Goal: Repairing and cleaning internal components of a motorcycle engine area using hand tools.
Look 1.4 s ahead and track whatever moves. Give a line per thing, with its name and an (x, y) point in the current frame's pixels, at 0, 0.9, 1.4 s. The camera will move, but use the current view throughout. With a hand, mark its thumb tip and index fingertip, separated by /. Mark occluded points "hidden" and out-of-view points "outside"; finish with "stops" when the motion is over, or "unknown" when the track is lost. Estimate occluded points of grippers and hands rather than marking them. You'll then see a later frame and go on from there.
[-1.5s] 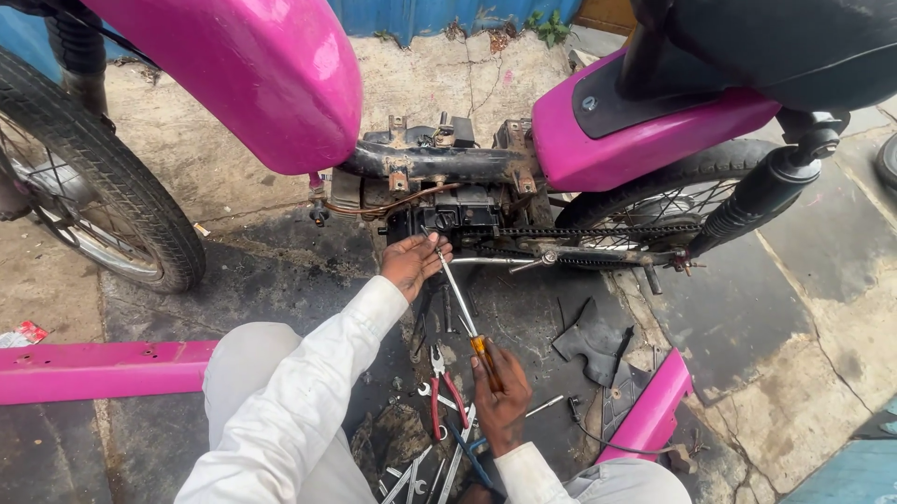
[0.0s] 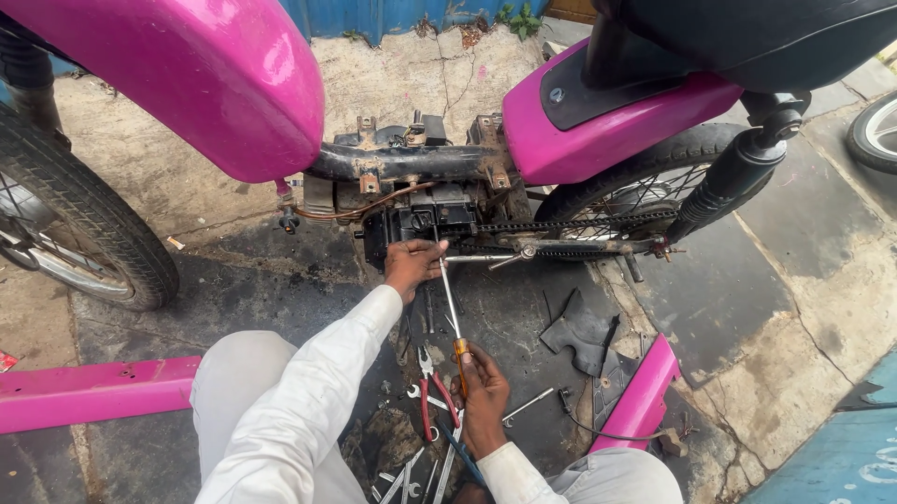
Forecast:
screwdriver with orange handle: (455, 325) (447, 301) (449, 295)
left hand: (443, 244)/(440, 248) (431, 245)/(435, 238) (438, 254)/(427, 231)
right hand: (464, 359)/(464, 344) (448, 332)/(453, 320) (449, 324)/(463, 311)

